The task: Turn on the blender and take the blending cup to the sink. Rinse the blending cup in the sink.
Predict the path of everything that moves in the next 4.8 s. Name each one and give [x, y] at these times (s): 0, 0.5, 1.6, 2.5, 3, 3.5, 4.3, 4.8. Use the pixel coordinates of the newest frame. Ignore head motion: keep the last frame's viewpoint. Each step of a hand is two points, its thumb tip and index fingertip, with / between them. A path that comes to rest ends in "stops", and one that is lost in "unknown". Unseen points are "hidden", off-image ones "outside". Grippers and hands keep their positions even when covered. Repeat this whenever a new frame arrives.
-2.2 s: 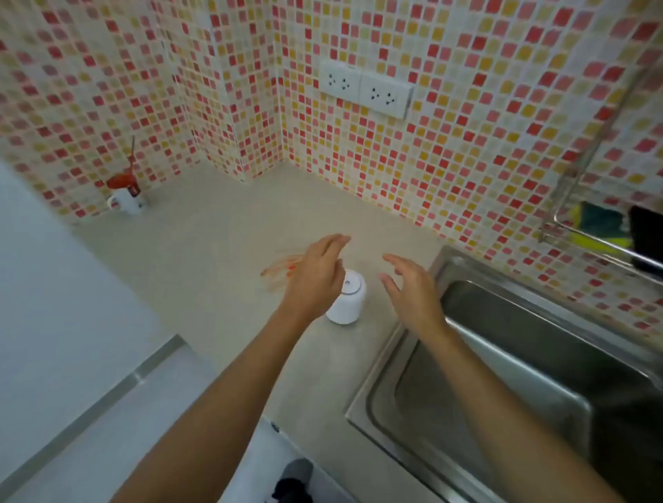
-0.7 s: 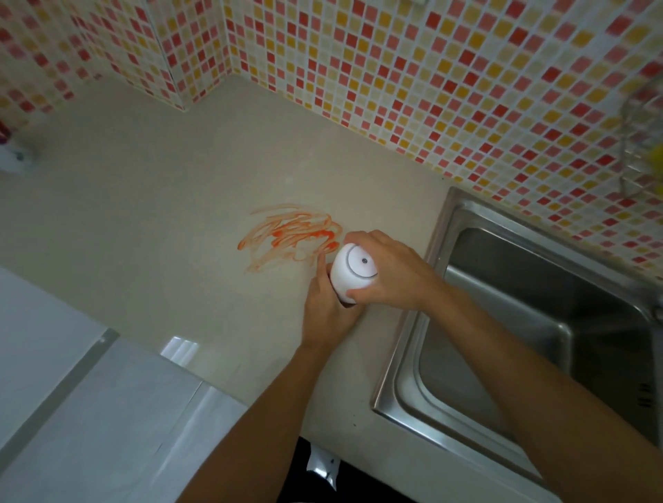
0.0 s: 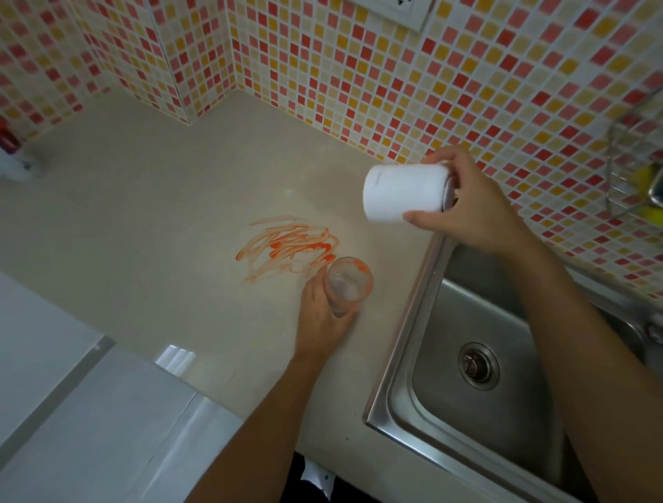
white cylindrical blender top: [408, 193] [393, 233] [376, 235] stops
clear plastic blending cup: [347, 284] [341, 283] [456, 344] [476, 371] [488, 368] [488, 357] [533, 351] [620, 361]
left hand: [358, 305]/[326, 266] [361, 301]/[328, 268] [470, 376]/[448, 327] [460, 392]/[476, 354] [456, 376]/[491, 349] [461, 358]/[511, 349] [535, 385]/[525, 325] [623, 396]/[620, 344]
right hand: [406, 219]/[426, 162] [372, 255]/[406, 233] [514, 435]/[548, 414] [520, 438]/[551, 425] [520, 438]/[551, 423] [521, 439]/[552, 424] [597, 453]/[584, 439] outside

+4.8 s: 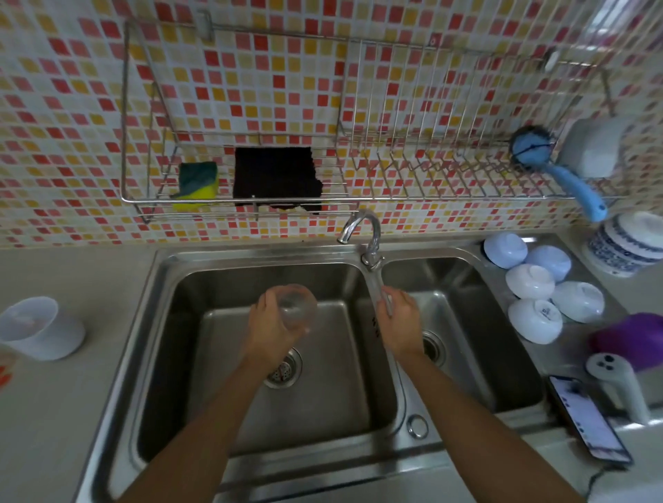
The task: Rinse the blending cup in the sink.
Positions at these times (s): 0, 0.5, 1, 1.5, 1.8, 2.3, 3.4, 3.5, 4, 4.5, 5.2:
clear plastic blending cup: [293, 308] [321, 270] [331, 268] [337, 274] [342, 274] [338, 271] [319, 280] [321, 288] [311, 305] [304, 341] [290, 357]
left hand: [309, 332]/[287, 294] [339, 293]/[314, 255] [352, 289]/[328, 254] [353, 296]/[341, 257] [362, 293]/[340, 261] [357, 290]/[336, 258] [344, 299]/[316, 266] [342, 307]/[318, 273] [332, 323]/[307, 292] [315, 351]/[301, 321] [287, 353]/[295, 333]
right hand: [383, 300]/[382, 292] [379, 256]/[376, 254] [371, 265]/[363, 264] [368, 260]/[364, 261] [375, 257]/[370, 256] [376, 258]/[370, 257] [376, 292]/[376, 282] [370, 318]/[373, 303] [373, 351]/[380, 325] stops

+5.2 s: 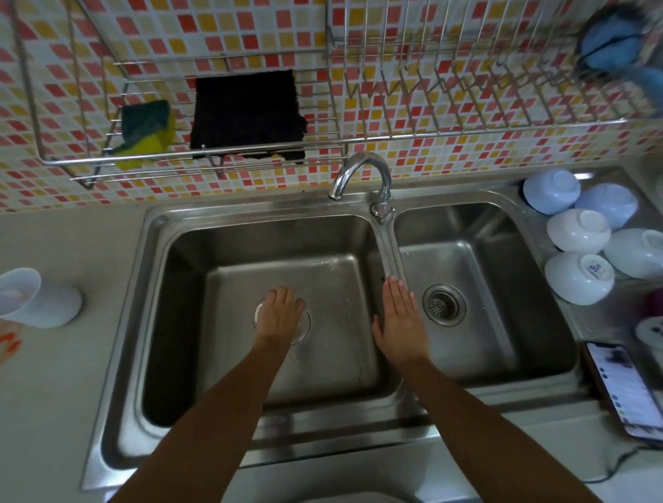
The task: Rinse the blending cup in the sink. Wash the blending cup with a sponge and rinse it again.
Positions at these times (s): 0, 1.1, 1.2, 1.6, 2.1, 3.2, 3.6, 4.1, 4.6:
clear plastic blending cup: [290, 320] [183, 283] [160, 270] [136, 251] [143, 264] [181, 268] [180, 273] [186, 264] [202, 270]
yellow and green sponge: [145, 132] [145, 132] [145, 132] [141, 135] [151, 201] [193, 285] [202, 284] [199, 274] [207, 286]
left hand: [286, 317]/[295, 295] [211, 299]/[176, 259] [188, 285]/[145, 242] [171, 274]/[114, 227] [169, 289]/[121, 236] [191, 297]/[177, 244] [193, 306]/[183, 251] [203, 296]/[179, 235] [209, 306]/[201, 240]
right hand: [377, 317]/[391, 283] [221, 217]/[214, 188] [137, 153]/[127, 125] [128, 138]/[157, 95] [148, 190]/[115, 156] [199, 292]/[189, 279] [216, 305]/[198, 289] [206, 286]/[197, 272] [217, 283]/[201, 275]

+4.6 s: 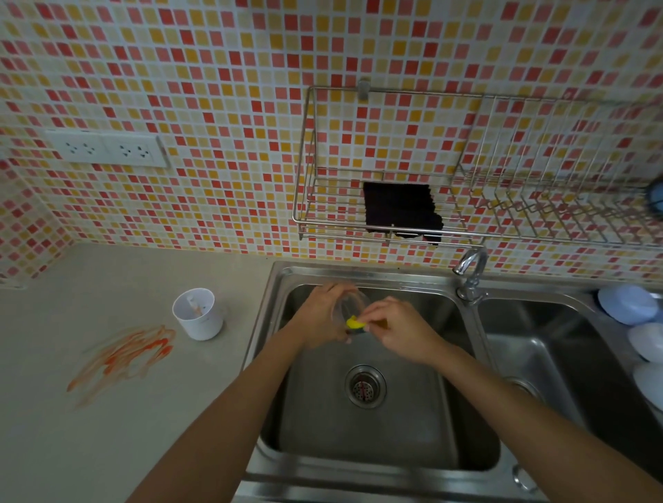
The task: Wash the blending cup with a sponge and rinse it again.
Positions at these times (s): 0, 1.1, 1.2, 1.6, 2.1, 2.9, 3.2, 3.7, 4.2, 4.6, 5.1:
clear plastic blending cup: [350, 311] [355, 310] [359, 309] [353, 315] [357, 310] [357, 311] [362, 312] [361, 293] [364, 302] [364, 307] [363, 308]
yellow and green sponge: [355, 324] [362, 312] [366, 304] [364, 321] [365, 320] [361, 323] [369, 312] [365, 301] [371, 298] [369, 306] [369, 315]
left hand: [351, 340]/[352, 288] [360, 339]/[356, 287] [364, 339]/[359, 288] [357, 344]/[357, 293] [362, 339]/[358, 285] [357, 337]/[363, 285] [360, 340]/[370, 287] [373, 322]/[356, 266] [365, 327]/[370, 279] [362, 332]/[373, 284] [361, 334]/[370, 282]
right hand: [367, 322]/[354, 314] [382, 330]/[365, 315] [386, 326]/[369, 308] [381, 337]/[365, 323] [385, 341]/[367, 324] [375, 328]/[361, 321] [386, 334]/[369, 318] [376, 316]/[369, 303] [388, 317]/[375, 302] [389, 329]/[374, 315] [383, 332]/[368, 320]

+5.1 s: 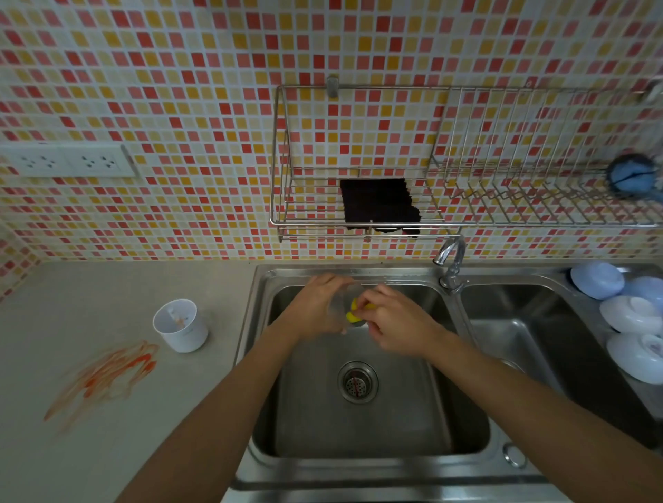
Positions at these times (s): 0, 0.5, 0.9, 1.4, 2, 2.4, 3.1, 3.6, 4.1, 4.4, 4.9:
clear plastic blending cup: [348, 306] [340, 297] [348, 297] [343, 301] [322, 302] [320, 290] [372, 299] [427, 291] [423, 288] [433, 286] [433, 296]
yellow and green sponge: [355, 312] [344, 309] [350, 293] [348, 297] [356, 251] [322, 194] [326, 209] stops
left hand: [348, 332]/[354, 279] [352, 324]/[341, 275] [353, 320]/[352, 272] [348, 327]/[347, 276] [331, 328]/[322, 281] [331, 314]/[320, 268] [385, 327]/[371, 284] [443, 315]/[421, 272] [445, 310]/[415, 276] [448, 306]/[430, 280] [453, 312]/[427, 286]
right hand: [370, 328]/[354, 317] [360, 317]/[346, 308] [368, 312]/[354, 297] [368, 313]/[356, 302] [356, 240]/[354, 236] [323, 179]/[324, 180] [455, 283]/[453, 282] [461, 286]/[455, 278] [452, 283]/[446, 284] stops

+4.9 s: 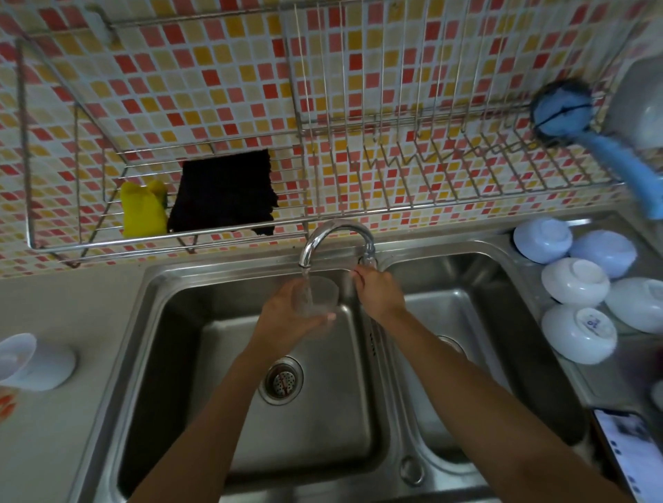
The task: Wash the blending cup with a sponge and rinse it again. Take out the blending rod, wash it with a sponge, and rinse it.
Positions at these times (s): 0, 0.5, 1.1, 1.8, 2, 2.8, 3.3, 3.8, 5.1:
clear plastic blending cup: [315, 299] [303, 310] [314, 308] [278, 351] [266, 401] [230, 406] [217, 415] [83, 429] [10, 439]
left hand: [336, 318]/[312, 286] [322, 330]/[303, 292] [331, 333]/[311, 288] [295, 385]/[270, 339] [276, 432]/[263, 377] [236, 441]/[254, 414] [229, 438]/[225, 391] [103, 445]/[43, 421] outside
right hand: [355, 270]/[353, 273] [353, 272]/[352, 278] [376, 276]/[371, 265] [333, 403]/[338, 380] [319, 449]/[321, 418] [323, 446]/[328, 427] [314, 443]/[315, 412] [256, 412]/[252, 426] outside/[31, 338]

